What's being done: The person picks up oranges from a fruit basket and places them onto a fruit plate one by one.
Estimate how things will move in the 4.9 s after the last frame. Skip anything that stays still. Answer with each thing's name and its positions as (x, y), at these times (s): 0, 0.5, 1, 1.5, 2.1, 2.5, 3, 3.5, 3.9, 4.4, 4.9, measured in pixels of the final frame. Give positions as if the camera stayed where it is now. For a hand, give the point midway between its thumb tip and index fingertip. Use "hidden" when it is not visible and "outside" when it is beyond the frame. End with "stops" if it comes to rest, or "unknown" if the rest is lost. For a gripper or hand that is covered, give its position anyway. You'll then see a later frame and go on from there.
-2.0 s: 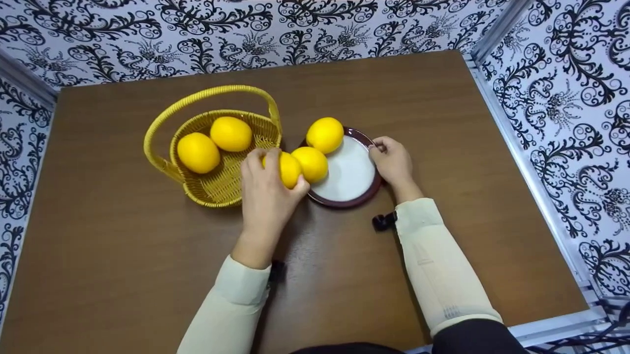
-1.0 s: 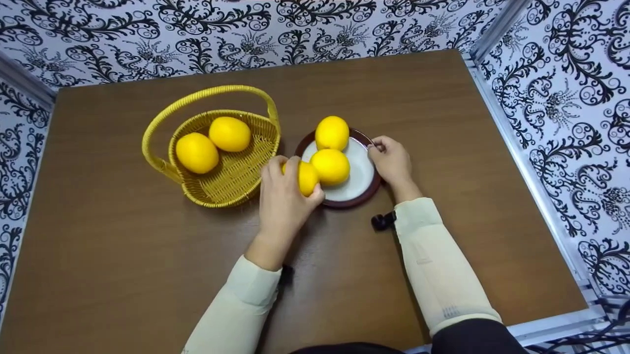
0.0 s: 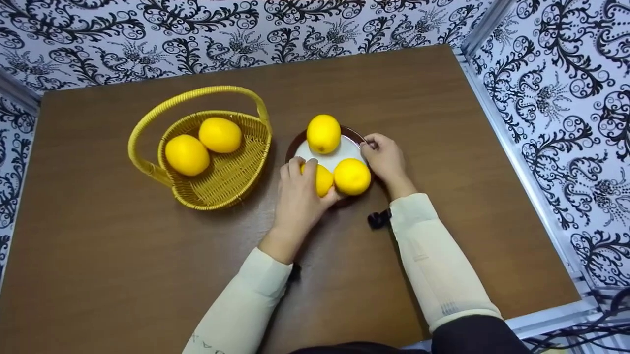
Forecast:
left hand: (327, 179) (333, 181) (339, 183) (338, 184) (336, 183) (330, 176) (311, 164) (281, 151) (252, 145) (231, 146) (221, 150)

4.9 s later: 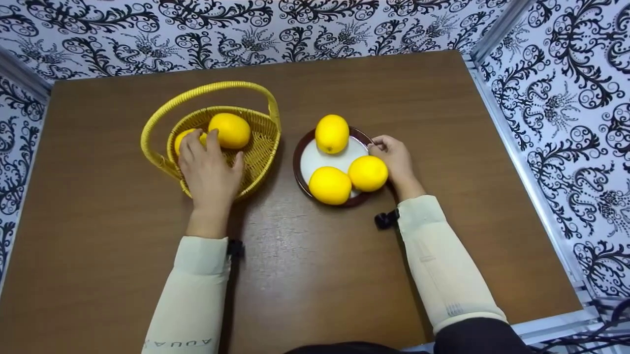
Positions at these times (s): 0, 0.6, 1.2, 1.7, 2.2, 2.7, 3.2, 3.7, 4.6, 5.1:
orange: (195, 148) (195, 148) (198, 148) (201, 150) (206, 153) (211, 156) (214, 155) (220, 152) (249, 145) (272, 143)
left hand: (230, 145) (222, 146) (215, 149) (211, 152) (216, 155) (219, 157) (223, 157) (229, 152) (257, 146) (282, 145)

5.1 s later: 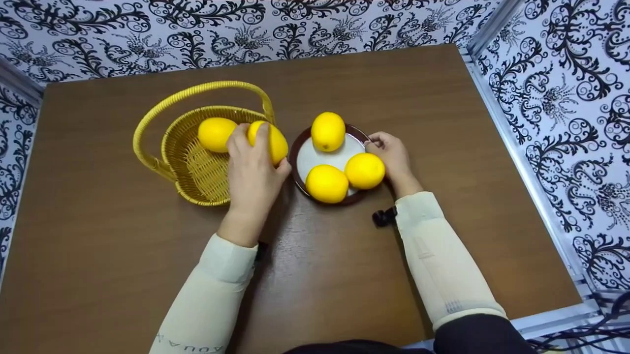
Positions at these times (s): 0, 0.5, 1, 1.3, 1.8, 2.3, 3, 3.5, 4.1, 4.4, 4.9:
orange: (267, 143) (284, 146) (295, 149) (298, 150) (302, 150) (305, 149) stops
left hand: (277, 144) (296, 149) (304, 151) (307, 151) (311, 147) (312, 147) (312, 148) (310, 146) (299, 143) (290, 140) (268, 131)

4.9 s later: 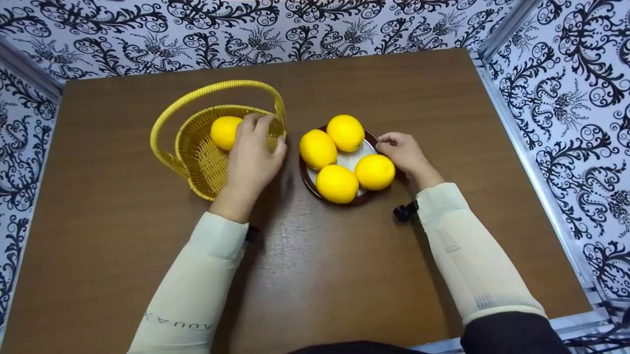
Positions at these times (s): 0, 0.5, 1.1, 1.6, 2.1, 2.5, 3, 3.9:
left hand: (279, 130) (256, 119) (247, 120) (247, 123) (245, 129) (245, 130) (245, 133) (254, 136)

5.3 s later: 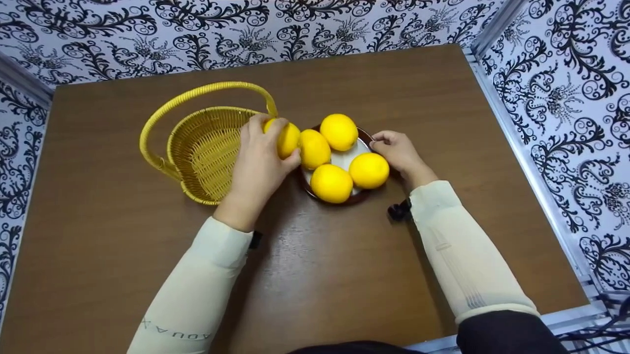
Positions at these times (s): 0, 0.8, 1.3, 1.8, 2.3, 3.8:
orange: (281, 138) (317, 141) (333, 145) (341, 149) stops
left hand: (294, 140) (329, 145) (344, 150) (354, 153) stops

